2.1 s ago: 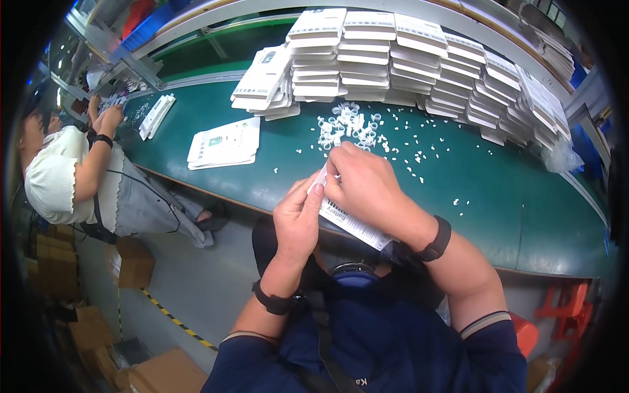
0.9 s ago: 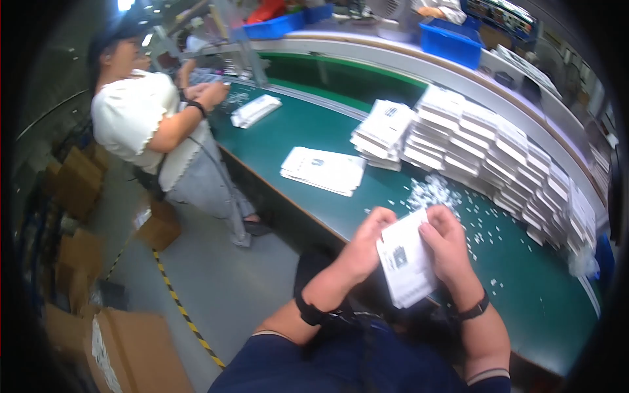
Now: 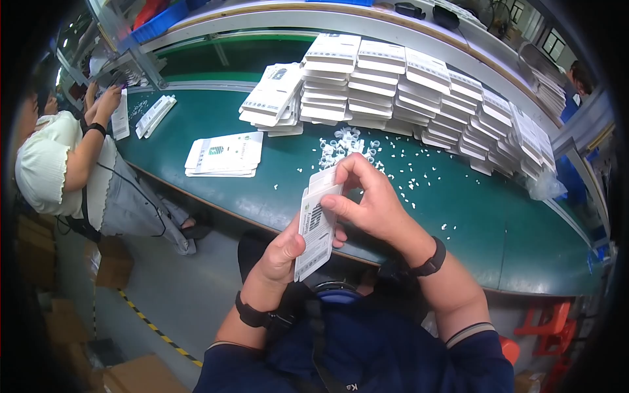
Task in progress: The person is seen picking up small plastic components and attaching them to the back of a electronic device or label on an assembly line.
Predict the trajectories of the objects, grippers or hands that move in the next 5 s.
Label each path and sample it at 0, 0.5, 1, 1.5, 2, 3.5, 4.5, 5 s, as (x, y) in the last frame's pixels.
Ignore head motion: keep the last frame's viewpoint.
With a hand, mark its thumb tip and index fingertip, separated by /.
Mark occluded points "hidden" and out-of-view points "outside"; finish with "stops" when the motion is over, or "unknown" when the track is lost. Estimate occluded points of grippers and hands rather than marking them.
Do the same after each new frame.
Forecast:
white battery box: (316, 224) (306, 213) (307, 208) (310, 216) (310, 239) (311, 207) (256, 88) (282, 71)
left hand: (293, 237)/(334, 203) (285, 217)/(322, 197) (290, 208)/(265, 172) (290, 216)/(263, 184) (281, 210)/(264, 198) (310, 233)/(299, 190) (269, 107)/(239, 75) (244, 153)/(229, 117)
right hand: (322, 203)/(339, 182) (329, 188)/(334, 190) (326, 185)/(335, 188) (324, 190)/(327, 172) (319, 203)/(318, 186) (332, 181)/(326, 176) (347, 163)/(350, 125) (339, 178)/(334, 161)

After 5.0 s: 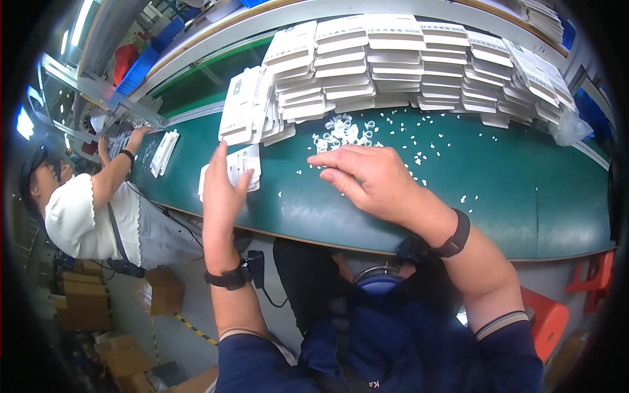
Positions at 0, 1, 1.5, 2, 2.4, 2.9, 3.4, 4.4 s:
white battery box: (242, 165) (242, 165) (228, 181) (313, 224) (321, 240) (335, 262) (327, 243) (328, 240)
left hand: (246, 169)/(221, 140) (246, 163)/(218, 137) (237, 206)/(239, 196) (265, 209)/(268, 196) (289, 210)/(300, 201) (304, 215)/(320, 210) (288, 212)/(300, 207) (294, 208)/(305, 200)
right hand: (326, 176)/(317, 161) (325, 193)/(319, 187) (324, 196)/(318, 190) (323, 187)/(305, 164) (326, 205)/(305, 183) (319, 221)/(320, 211) (355, 160)/(350, 155) (324, 202)/(319, 196)

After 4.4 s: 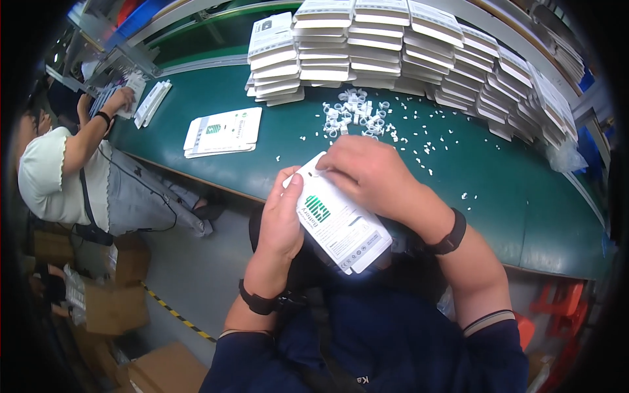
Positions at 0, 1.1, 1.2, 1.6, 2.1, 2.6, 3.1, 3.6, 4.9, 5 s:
white battery box: (336, 213) (342, 207) (341, 207) (344, 206) (343, 202) (350, 211) (356, 207) (370, 204) (343, 176) (339, 175)
left hand: (294, 175)/(306, 169) (303, 176)/(309, 167) (303, 177)/(308, 168) (308, 180)/(311, 169) (307, 180)/(308, 166) (317, 183)/(316, 167) (320, 185)/(318, 169) (326, 190)/(333, 169) (287, 185)/(349, 162) (283, 185)/(354, 162)
right hand: (331, 172)/(327, 165) (327, 180)/(329, 172) (327, 178)/(329, 170) (328, 174)/(333, 168) (328, 170)/(335, 164) (333, 174)/(339, 170) (334, 170)/(343, 168) (328, 156)/(330, 151) (358, 115)/(353, 109) (357, 117)/(352, 108)

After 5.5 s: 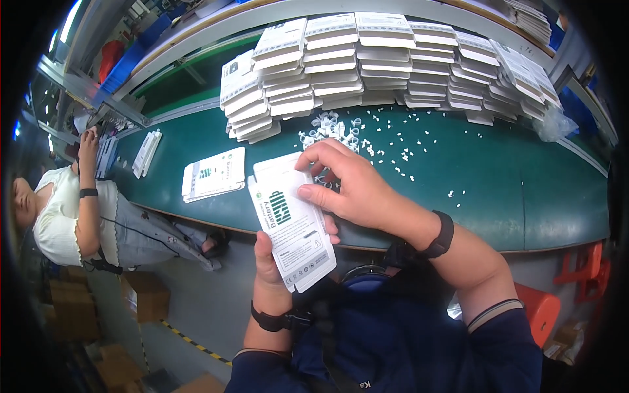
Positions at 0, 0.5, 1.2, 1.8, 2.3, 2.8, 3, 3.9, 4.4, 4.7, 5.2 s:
white battery box: (292, 222) (287, 214) (299, 202) (299, 217) (296, 225) (301, 251) (306, 267) (300, 207) (295, 206) (274, 211) (272, 216)
small plastic hang hook: hidden hidden hidden hidden hidden (272, 195) (301, 210) hidden hidden hidden hidden
left hand: (245, 236)/(314, 196) (263, 227)/(304, 189) (281, 205)/(274, 181) (277, 218)/(253, 182) (269, 215)/(252, 189) (261, 215)/(238, 189) (283, 222)/(260, 183) (308, 244)/(280, 196) (300, 239)/(285, 202) (283, 242)/(268, 205) (281, 248)/(268, 210)
right hand: (306, 191)/(305, 170) (307, 171)/(309, 163) (305, 183)/(301, 159) (305, 194)/(297, 158) (304, 200)/(301, 167) (300, 206)/(297, 185) (303, 205)/(305, 201) (316, 170)/(311, 166) (320, 172)/(312, 164) (314, 198)/(288, 166) (317, 208)/(291, 179)

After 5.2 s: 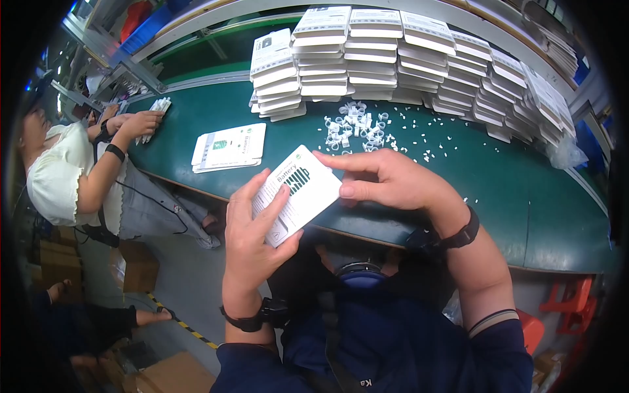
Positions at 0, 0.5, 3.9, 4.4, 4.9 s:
white battery box: (295, 195) (296, 174) (270, 48) stops
white battery box: (229, 146) (229, 146) (329, 232) (349, 227) (351, 219)
left hand: (292, 231)/(288, 189) (304, 208)/(285, 168) (302, 209)/(303, 186) (316, 199)/(324, 184) (315, 187)/(326, 182)
right hand: (341, 193)/(316, 161) (322, 191)/(326, 123) unknown

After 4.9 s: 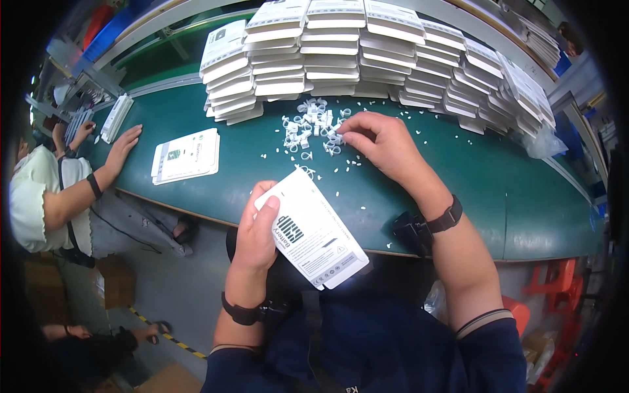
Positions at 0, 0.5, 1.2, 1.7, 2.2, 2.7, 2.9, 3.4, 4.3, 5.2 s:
white battery box: (312, 229) (316, 225) (326, 221) (323, 218) (324, 230) (323, 222) (322, 222) (323, 221) (323, 205) (348, 193)
small plastic hang hook: hidden hidden hidden hidden hidden hidden hidden (368, 133) (362, 126) (325, 133)
left hand: (274, 194)/(285, 188) (275, 192)/(285, 186) (283, 187)/(294, 179) (281, 185)/(290, 178) (280, 189)/(289, 181) (279, 187)/(286, 180) (279, 187)/(286, 180) (277, 186)/(285, 179) (273, 179)/(281, 170) (316, 181)/(312, 158)
right hand: (345, 138)/(341, 130) (333, 153)/(336, 145) (313, 163)/(315, 159) (316, 170)/(313, 163) (296, 190)/(299, 184) (356, 121)/(347, 101) (349, 121)/(344, 111) (378, 118)/(369, 114) (366, 130)/(368, 126) (327, 158)/(331, 153)

